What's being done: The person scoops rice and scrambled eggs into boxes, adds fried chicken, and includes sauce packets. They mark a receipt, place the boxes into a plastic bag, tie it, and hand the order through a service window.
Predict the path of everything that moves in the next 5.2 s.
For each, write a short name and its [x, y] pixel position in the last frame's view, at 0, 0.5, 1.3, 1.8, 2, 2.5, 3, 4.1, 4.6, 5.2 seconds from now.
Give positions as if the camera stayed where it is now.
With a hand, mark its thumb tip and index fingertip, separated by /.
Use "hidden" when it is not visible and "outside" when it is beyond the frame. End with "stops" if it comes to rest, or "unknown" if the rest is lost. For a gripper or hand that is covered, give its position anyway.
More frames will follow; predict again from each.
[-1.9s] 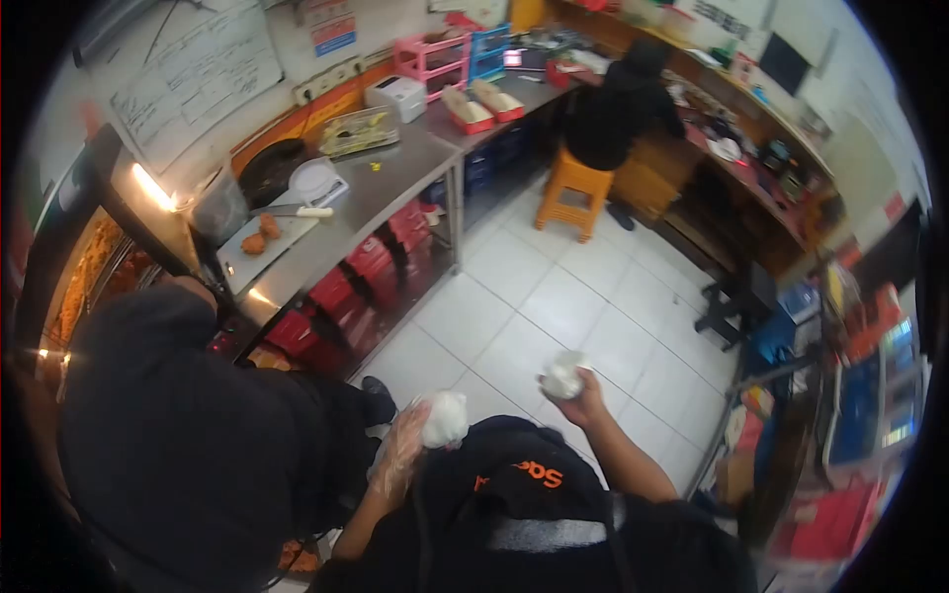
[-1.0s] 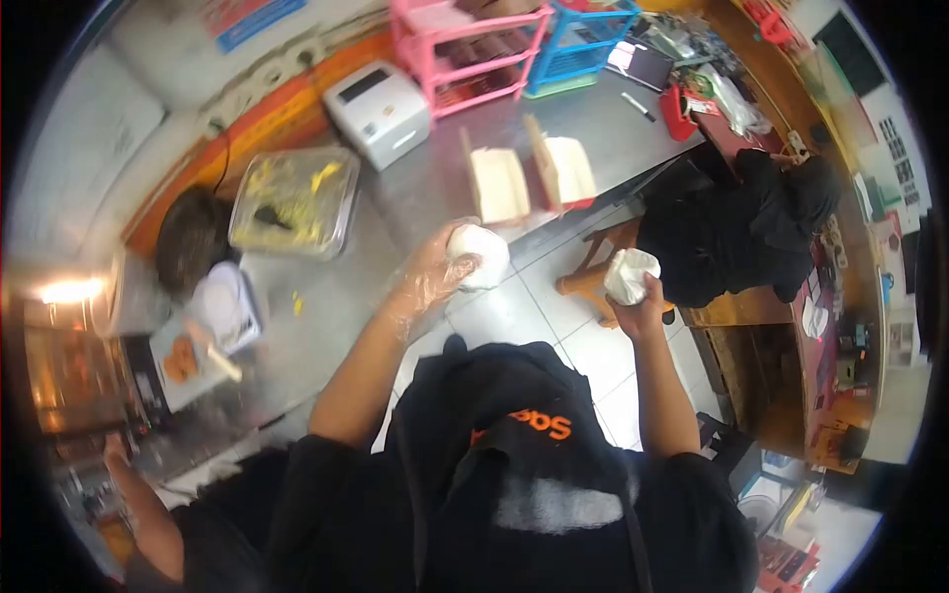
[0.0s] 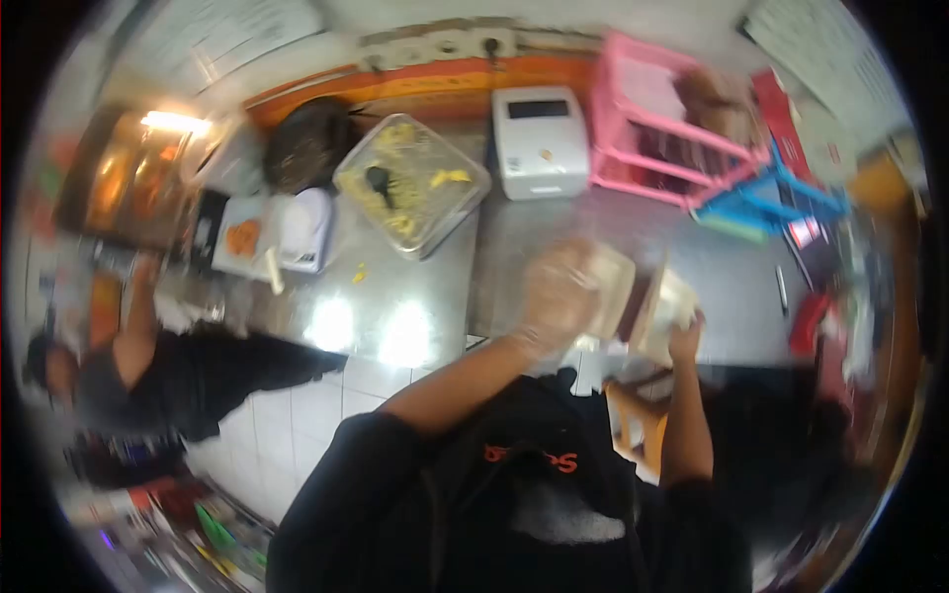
wrapped white rice portion: [569, 284] [528, 279] [527, 275] [527, 275] [527, 275] hidden hidden hidden hidden hidden
wrapped white rice portion: [625, 309] [574, 313] [578, 310] hidden hidden hidden hidden hidden hidden hidden
red and cream takeaway box: [605, 291] [531, 277] [517, 277] stops
red and cream takeaway box: [663, 313] [579, 317] [578, 312] [582, 311] [570, 319] stops
nearly empty metal tray with egg scraps: [411, 184] [411, 184] [411, 184] [411, 184] [411, 184] [390, 192] [565, 407] outside outside outside
black plastic scoop: [381, 184] [381, 184] [381, 184] [381, 184] [381, 184] [363, 190] [514, 409] outside outside outside
left hand: [600, 287]/[595, 244] [508, 305]/[510, 283] [544, 329]/[545, 299] [525, 351]/[526, 312] [407, 277]/[396, 260] [351, 203]/[355, 195] [476, 426]/[483, 367] outside outside outside
right hand: [673, 323]/[692, 305] [610, 310]/[627, 296] [582, 270]/[587, 273] [607, 265]/[611, 265] [562, 222]/[562, 213] [408, 243]/[429, 233] [514, 451]/[532, 449] outside outside outside

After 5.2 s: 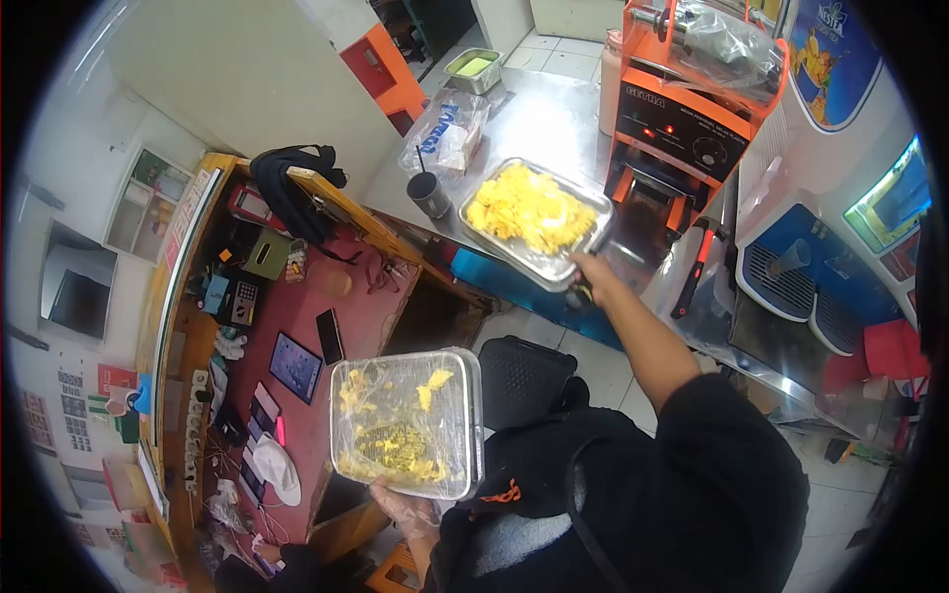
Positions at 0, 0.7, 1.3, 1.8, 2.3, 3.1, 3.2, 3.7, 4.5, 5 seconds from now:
nearly empty metal tray with egg scraps: [405, 424] [506, 286] [551, 191] [710, 303] hidden hidden hidden hidden hidden hidden
metal tray full of scrambled eggs: [535, 219] [659, 354] [699, 372] [652, 430] hidden hidden hidden hidden outside hidden
black plastic scoop: [580, 294] [702, 453] hidden hidden hidden hidden hidden hidden outside hidden
clear plastic wrap: [535, 215] [660, 350] [698, 369] [648, 432] hidden hidden hidden hidden outside hidden
left hand: [381, 476]/[387, 451] [441, 304]/[448, 287] [519, 170]/[502, 165] [566, 533]/[574, 476] unknown
right hand: [570, 256]/[570, 257] [704, 413]/[698, 390] [749, 426]/[739, 403] [736, 377]/[688, 357] unknown

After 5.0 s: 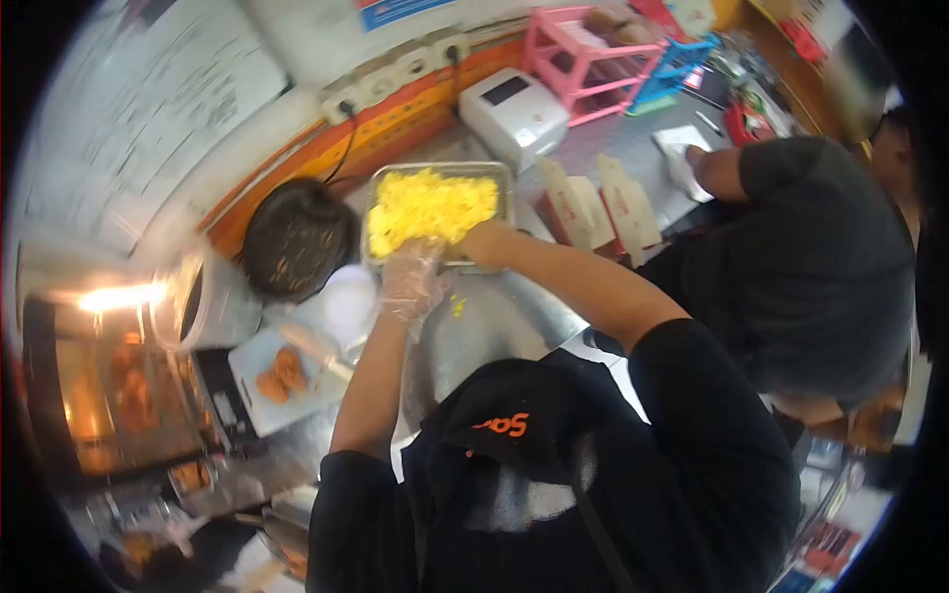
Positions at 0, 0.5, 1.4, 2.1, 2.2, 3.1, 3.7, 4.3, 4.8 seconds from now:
black plastic scoop: hidden hidden hidden [526, 332] [524, 334] [466, 247] [473, 216] [450, 252] [462, 223]
left hand: [453, 281]/[443, 254] [457, 276]/[454, 242] [401, 229]/[393, 226] [430, 242]/[426, 246] [451, 263]/[445, 267] [501, 301]/[460, 263] [496, 304]/[460, 262] [494, 301]/[448, 267] [483, 285]/[440, 250]
right hand: [474, 258]/[451, 258] [482, 258]/[467, 257] [545, 250]/[540, 240] [559, 324]/[554, 320] [554, 339]/[544, 329] [491, 252]/[483, 252] [506, 223]/[493, 212] [481, 257]/[468, 253] [485, 221]/[479, 218]

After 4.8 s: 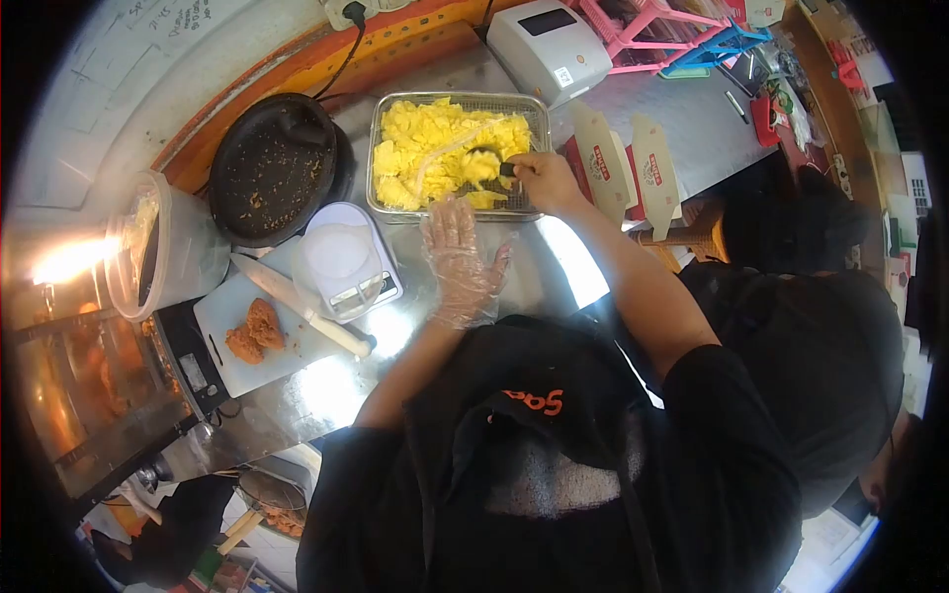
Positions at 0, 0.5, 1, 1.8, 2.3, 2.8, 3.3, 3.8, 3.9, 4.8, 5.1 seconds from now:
red and cream takeaway box: [652, 175] [652, 175] [652, 175] [652, 175] [652, 175] [652, 175] [652, 175] [652, 175] [652, 175] [668, 176] [672, 178]
black plastic scoop: [488, 166] [605, 135] [619, 194] [504, 167] [520, 192] [489, 165] [499, 196] [500, 167] [511, 159] [657, 205] [664, 159]
left hand: [508, 246]/[463, 199] [529, 243]/[512, 204] [640, 187]/[622, 176] [517, 227]/[476, 207] [524, 238]/[475, 209] [519, 246]/[473, 217] [523, 245]/[477, 213] [505, 241]/[467, 213] [505, 242]/[469, 215] [659, 206]/[648, 195] [664, 202]/[651, 192]
right hand: [517, 169]/[508, 164] [626, 154]/[616, 153] [633, 217]/[631, 210] [539, 178]/[531, 174] [551, 191]/[543, 193] [531, 178]/[517, 175] [528, 194]/[516, 194] [532, 166]/[518, 169] [542, 160]/[527, 164] [677, 217]/[667, 204] [683, 181]/[673, 167]

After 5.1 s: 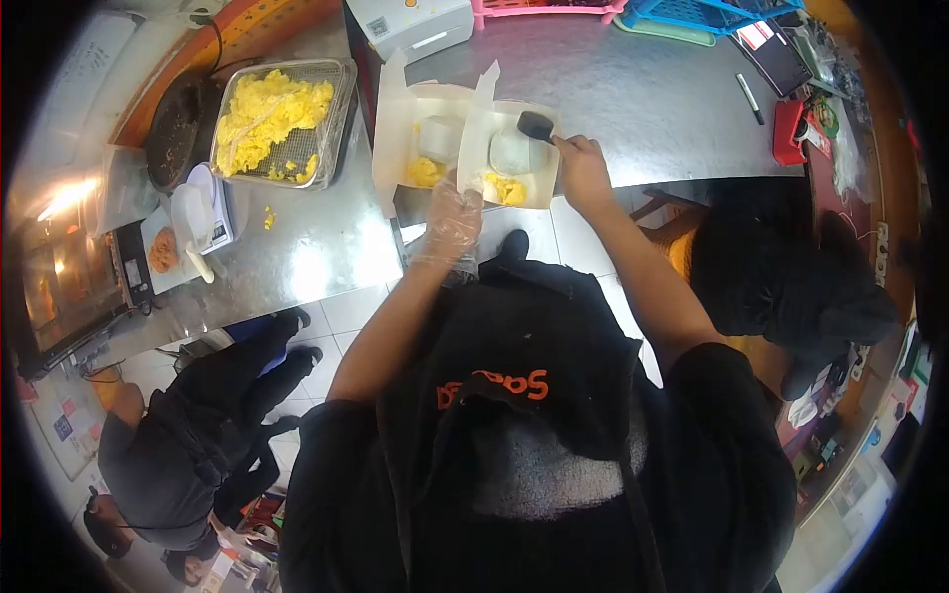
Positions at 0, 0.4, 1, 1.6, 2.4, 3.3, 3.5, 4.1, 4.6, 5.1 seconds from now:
black plastic scoop: [540, 127] [545, 167] [555, 155] [294, 148] [317, 134] [326, 107] [387, 71] [575, 161] [565, 170] [355, 131]
left hand: [476, 187]/[472, 171] [481, 194]/[474, 169] [461, 217]/[442, 183] [371, 211]/[355, 189] [320, 217]/[291, 190] [330, 216]/[316, 188] [361, 190]/[357, 166] [435, 184]/[439, 171] [491, 177]/[505, 159] [287, 241]/[286, 235]
right hand: [566, 163]/[554, 140] [582, 177]/[571, 169] [577, 182]/[571, 172] [306, 146]/[299, 142] [315, 131]/[311, 128] [330, 111]/[330, 112] [394, 82]/[384, 82] [603, 183]/[594, 178] [596, 191]/[588, 185] [379, 134]/[375, 134]

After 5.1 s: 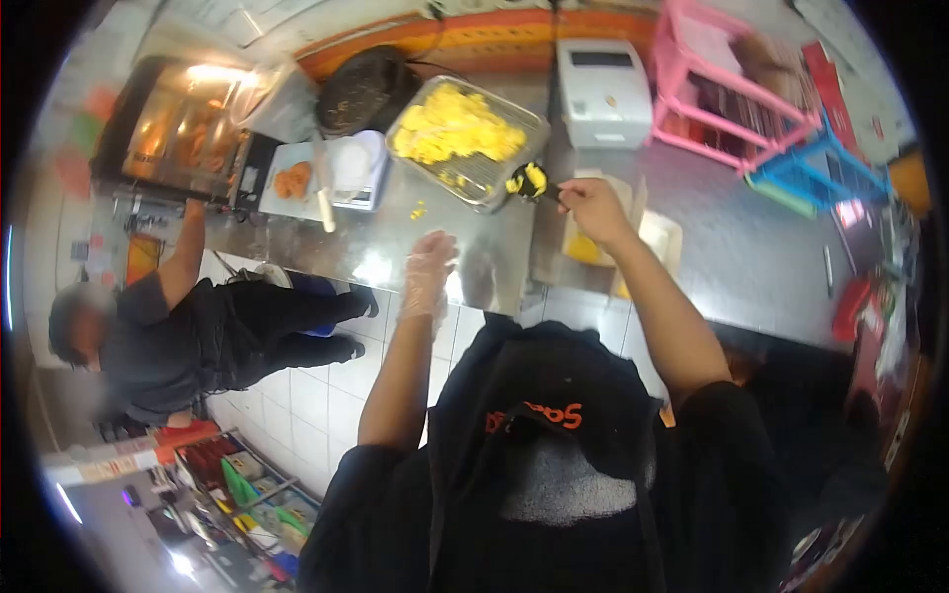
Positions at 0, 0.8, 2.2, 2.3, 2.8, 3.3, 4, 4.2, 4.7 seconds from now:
black plastic scoop: [534, 182] [500, 128] stops
fried chicken piece: [285, 184] [285, 184] [279, 182] [273, 180] [213, 182] [272, 180] [242, 182] [230, 183] [206, 185]
fried chicken piece: [301, 178] [301, 178] [301, 178] [301, 178] [301, 178] [301, 178] [247, 163] [210, 176] [230, 189]
left hand: [449, 237]/[443, 232] [486, 141]/[504, 151] [281, 195]/[271, 177] [274, 190]/[264, 175] [197, 193]/[213, 174] [275, 180]/[267, 176] [221, 166]/[236, 150] [179, 175]/[196, 157] [200, 184]/[216, 176]
right hand: [564, 196]/[558, 194] [521, 278]/[525, 254] [296, 245]/[294, 239] [295, 241]/[294, 237] [299, 233]/[299, 229] [302, 237]/[303, 231] [309, 247]/[310, 242] stops

